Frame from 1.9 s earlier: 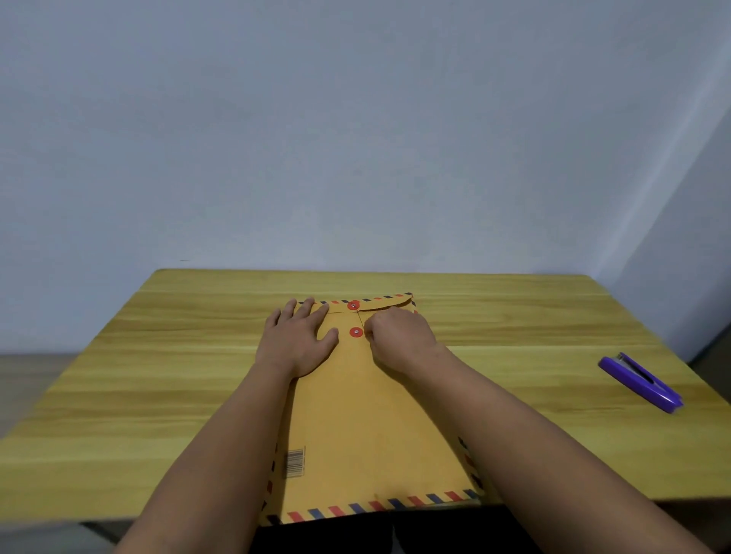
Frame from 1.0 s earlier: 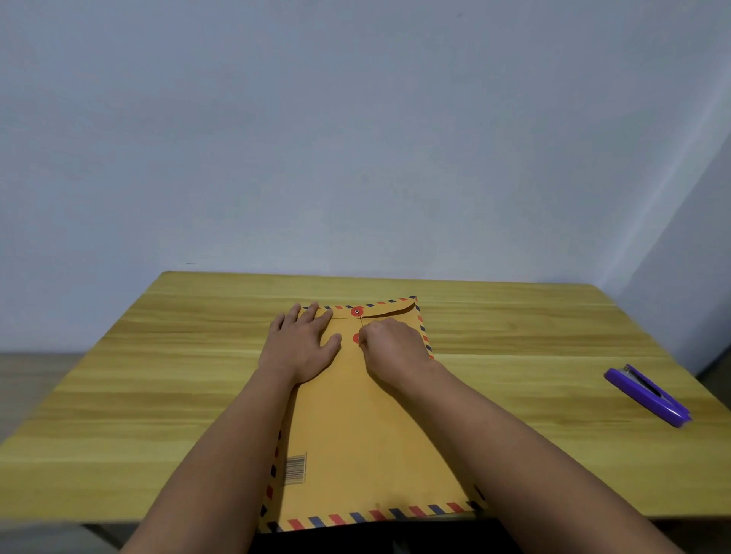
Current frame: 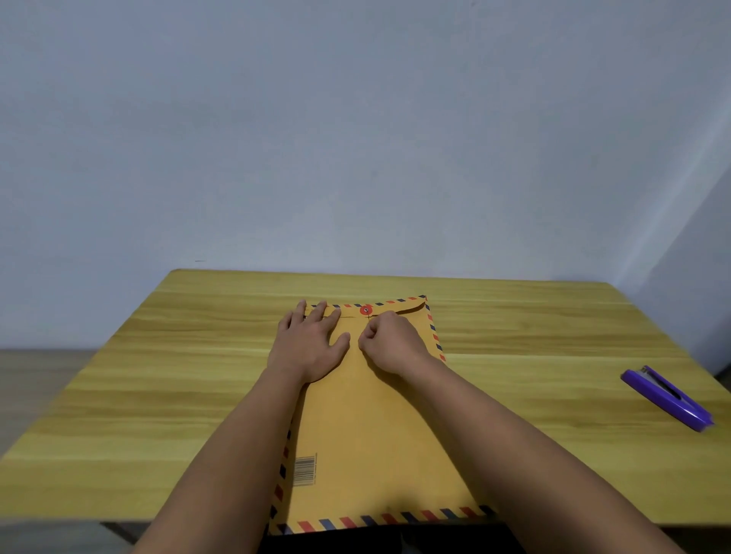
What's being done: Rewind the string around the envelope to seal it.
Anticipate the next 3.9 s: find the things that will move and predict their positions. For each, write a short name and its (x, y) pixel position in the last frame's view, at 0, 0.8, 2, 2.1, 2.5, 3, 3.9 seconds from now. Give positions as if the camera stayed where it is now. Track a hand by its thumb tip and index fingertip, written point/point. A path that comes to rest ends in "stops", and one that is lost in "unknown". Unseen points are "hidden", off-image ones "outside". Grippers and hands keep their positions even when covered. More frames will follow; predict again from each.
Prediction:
right hand: (366, 335)/(365, 345) (367, 308)/(370, 311) (365, 298)/(364, 299) (364, 302)/(362, 300) (371, 319)/(371, 317) (380, 333)/(381, 333) (357, 341)/(360, 343)

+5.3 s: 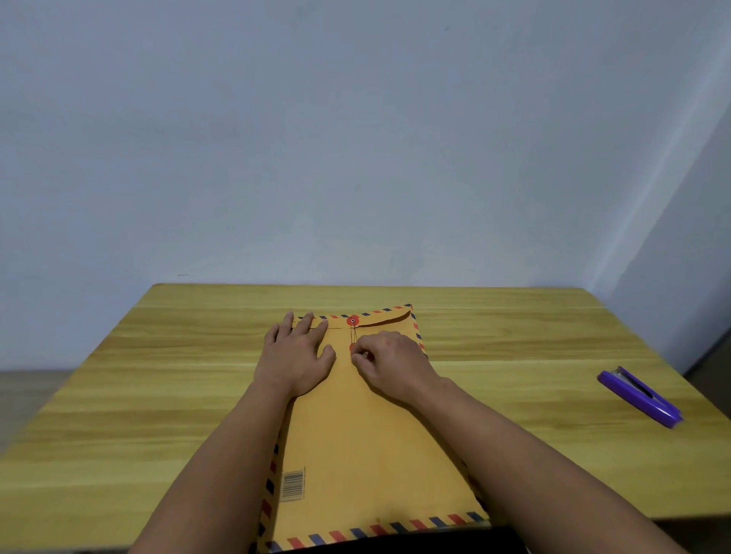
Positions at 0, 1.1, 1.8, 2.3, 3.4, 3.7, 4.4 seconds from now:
right hand: (355, 351)/(353, 348) (361, 357)/(364, 363) (347, 335)/(352, 337) (345, 311)/(350, 309) (341, 309)/(347, 308) (355, 307)/(360, 308) (364, 332)/(366, 330)

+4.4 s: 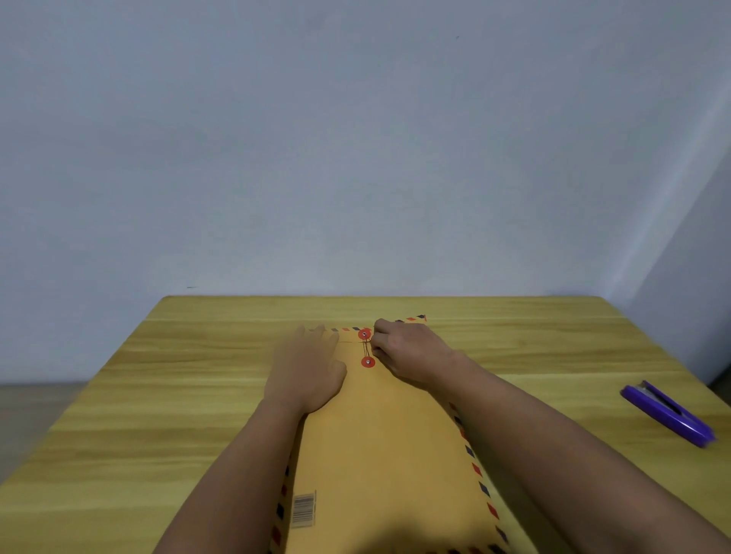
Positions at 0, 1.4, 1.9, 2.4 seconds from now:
yellow string-tie envelope with striped border: (373, 432) (407, 311) (411, 398) (408, 396)
left hand: (338, 360)/(335, 331) (368, 267)/(371, 245) (395, 379)/(373, 345) (390, 373)/(370, 341)
right hand: (374, 346)/(376, 342) (443, 272)/(463, 261) (431, 365)/(448, 343) (428, 360)/(445, 340)

